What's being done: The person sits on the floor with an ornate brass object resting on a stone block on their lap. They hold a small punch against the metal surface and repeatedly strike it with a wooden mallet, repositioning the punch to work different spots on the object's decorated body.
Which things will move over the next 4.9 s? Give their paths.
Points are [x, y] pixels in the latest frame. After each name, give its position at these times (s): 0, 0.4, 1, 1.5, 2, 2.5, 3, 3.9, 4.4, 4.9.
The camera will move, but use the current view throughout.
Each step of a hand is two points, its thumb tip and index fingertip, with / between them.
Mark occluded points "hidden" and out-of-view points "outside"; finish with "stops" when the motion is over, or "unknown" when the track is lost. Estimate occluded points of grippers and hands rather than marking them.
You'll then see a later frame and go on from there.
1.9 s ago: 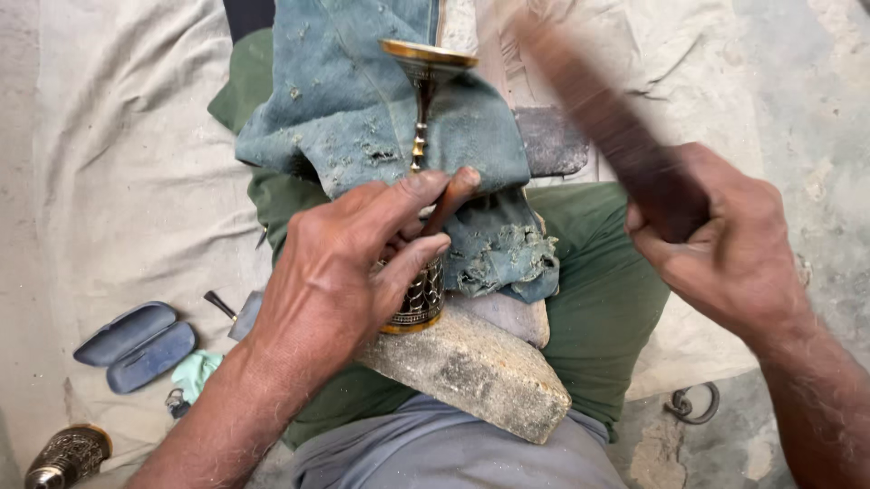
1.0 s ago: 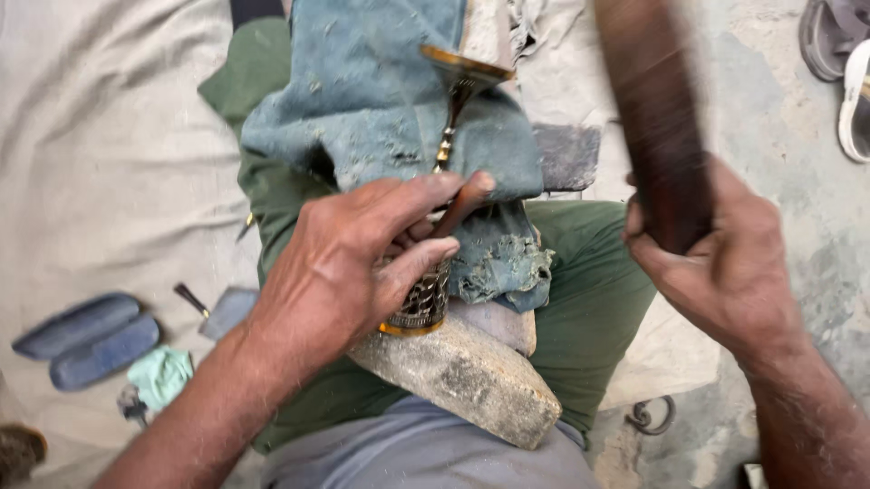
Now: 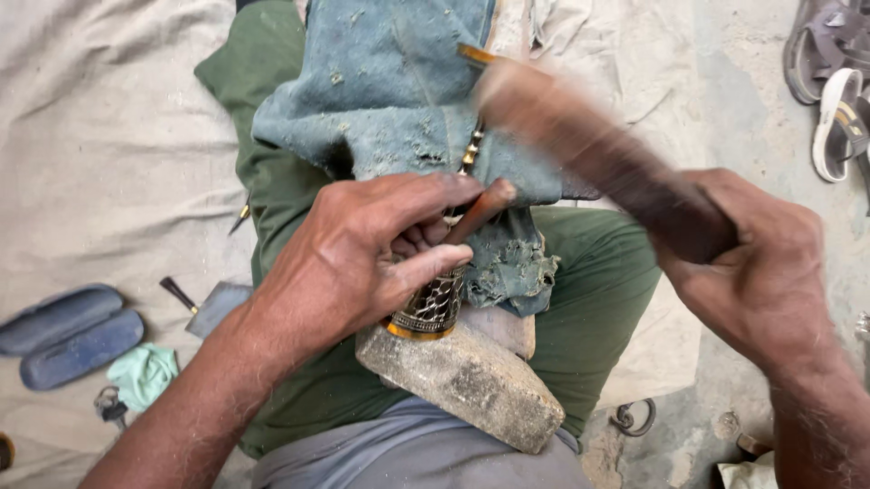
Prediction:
wooden mallet stick: [605, 160] [618, 192] [803, 85] [747, 98] [826, 161] [758, 184] [823, 233] [529, 233] [471, 217] [674, 271]
small wooden-handled punch: [478, 215] [473, 214] [467, 201] [461, 197] [460, 197] [498, 226] [517, 226] [390, 279] [445, 331] [353, 282]
left hand: [464, 262]/[478, 185] [461, 258]/[475, 175] [450, 258]/[470, 172] [444, 252]/[461, 169] [442, 251]/[465, 173] [493, 276]/[503, 212] [509, 276]/[523, 212] [395, 291]/[399, 264] [425, 345]/[439, 314] [371, 307]/[352, 263]
right hand: [651, 227]/[649, 204] [679, 232]/[694, 210] [679, 234]/[689, 195] [702, 232]/[708, 198] [696, 212]/[710, 178] [638, 287]/[666, 254] [705, 264]/[746, 236] [546, 334]/[534, 289] [500, 330]/[489, 282] [594, 334]/[608, 310]

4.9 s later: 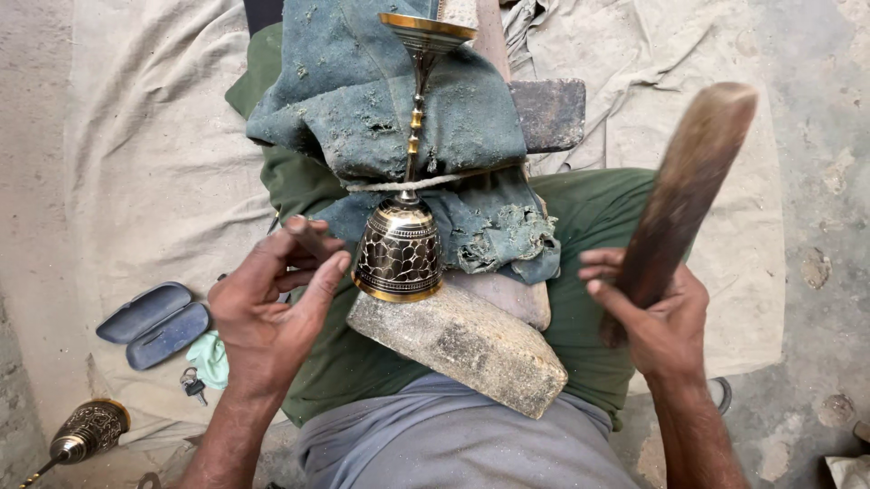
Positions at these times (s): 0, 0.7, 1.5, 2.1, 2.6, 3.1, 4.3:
wooden mallet stick: [680, 206] [687, 255] [699, 208] [738, 213] [652, 290] [633, 275] [599, 221]
small wooden-handled punch: [315, 242] [318, 289] [459, 249] [477, 251] [324, 243] [317, 222] [342, 248]
left hand: [337, 264]/[312, 224] [356, 303]/[332, 267] [456, 276]/[461, 232] [462, 274]/[479, 236] [355, 270]/[321, 215] [343, 258]/[319, 199] [344, 282]/[333, 217]
right hand: [597, 286]/[610, 259] [632, 285]/[638, 267] [634, 323]/[664, 285] [640, 301]/[664, 270] [606, 327]/[620, 294] [592, 310]/[607, 282] [655, 263]/[657, 211]

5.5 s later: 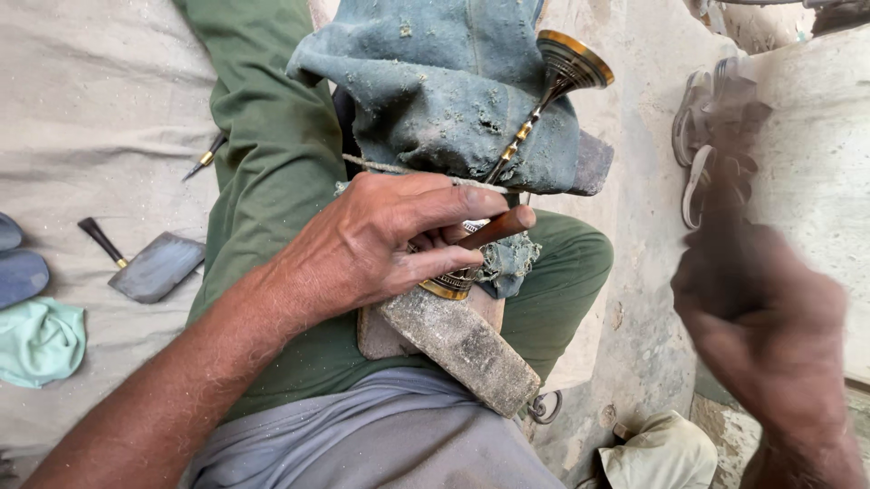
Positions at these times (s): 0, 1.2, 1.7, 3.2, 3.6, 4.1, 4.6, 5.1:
wooden mallet stick: [729, 190] [627, 221] [770, 158] [679, 168] [624, 191] [650, 167] [787, 153] [615, 190]
small wooden-handled punch: [492, 230] [480, 226] [472, 206] [490, 202] [518, 210] [524, 213] [516, 207] [516, 208]
left hand: [474, 264]/[503, 198] [464, 260]/[493, 194] [460, 254]/[485, 187] [496, 249]/[500, 184] [510, 250]/[519, 183] [515, 251]/[530, 187] [509, 247]/[515, 182] [509, 246]/[515, 183]
right hand: [685, 275]/[705, 245] [678, 257]/[685, 229] [675, 262]/[694, 235] [660, 250]/[677, 233] [679, 242]/[692, 211] [685, 247]/[700, 221] [694, 219]/[719, 192] [691, 234]/[694, 209]

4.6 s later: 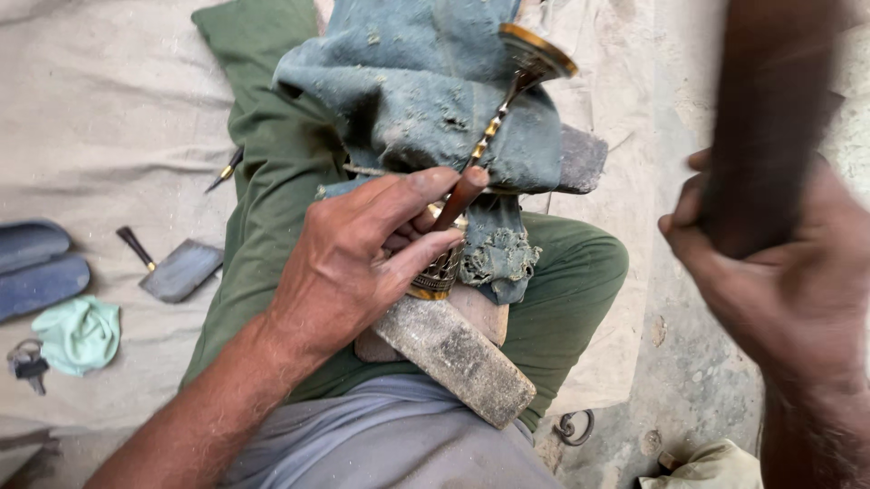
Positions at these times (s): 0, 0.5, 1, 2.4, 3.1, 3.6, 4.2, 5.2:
wooden mallet stick: [768, 122] [592, 182] [784, 129] [577, 170] [703, 126] [619, 155] [768, 202] [646, 241]
small wooden-handled punch: [458, 200] [457, 201] [455, 197] [444, 203] [446, 203] [440, 196] [480, 228] [459, 196]
left hand: [455, 242]/[453, 173] [456, 241]/[451, 174] [455, 244]/[454, 173] [446, 243]/[433, 177] [447, 242]/[438, 177] [445, 246]/[437, 185] [460, 263]/[475, 205] [451, 243]/[468, 176]
right hand: [670, 207]/[694, 174] [680, 226]/[682, 198] [722, 189]/[710, 158] [670, 209]/[676, 170] [694, 225]/[690, 188] [658, 238]/[674, 205] [637, 260]/[648, 228] [570, 308]/[587, 275]

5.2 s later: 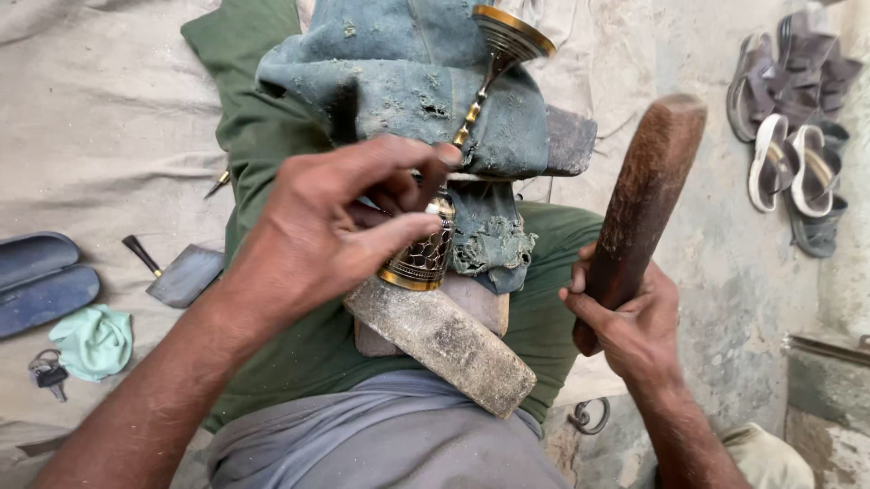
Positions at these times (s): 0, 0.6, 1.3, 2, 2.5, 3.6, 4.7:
wooden mallet stick: [642, 217] [618, 215] [744, 150] [578, 150] [745, 121] [751, 151] [605, 157]
small wooden-handled punch: [435, 177] [496, 200] [494, 196] [486, 189] [483, 185] [472, 182] [463, 176]
left hand: [431, 226]/[442, 155] [474, 236]/[502, 177] [472, 232]/[498, 172] [466, 229]/[486, 166] [464, 227]/[483, 159] [454, 221]/[469, 152] [449, 216]/[475, 147]
right hand: [568, 290]/[584, 256] [624, 256]/[634, 239] [627, 237]/[638, 217] [610, 214]/[626, 181] [612, 189]/[630, 154] [647, 215]/[659, 193] [666, 186]/[680, 169]

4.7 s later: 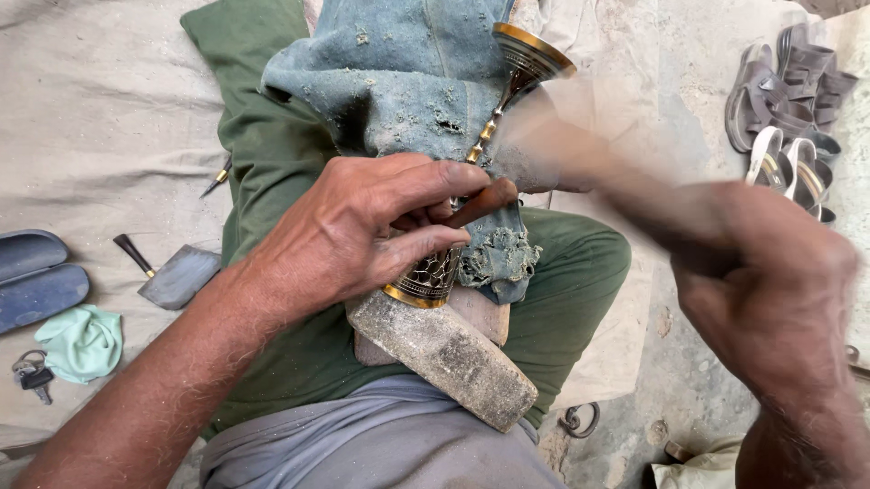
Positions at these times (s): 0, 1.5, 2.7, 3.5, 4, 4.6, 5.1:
wooden mallet stick: [618, 183] [806, 139] [804, 114] [609, 127] [606, 152] [636, 142] [636, 147]
small wooden-handled punch: [478, 205] [486, 186] [477, 177] [472, 176] [471, 190] [489, 203] [488, 190]
left hand: [462, 244]/[493, 177] [471, 233]/[495, 155] [465, 227]/[483, 147] [460, 225]/[474, 146] [466, 230]/[482, 158] [476, 247]/[501, 178] [484, 236]/[509, 168]
right hand: [680, 216]/[695, 202] [675, 218]/[692, 192] [683, 200]/[694, 168] [680, 206]/[688, 177] [689, 228]/[694, 192] [678, 214]/[693, 191] [693, 226]/[703, 192]

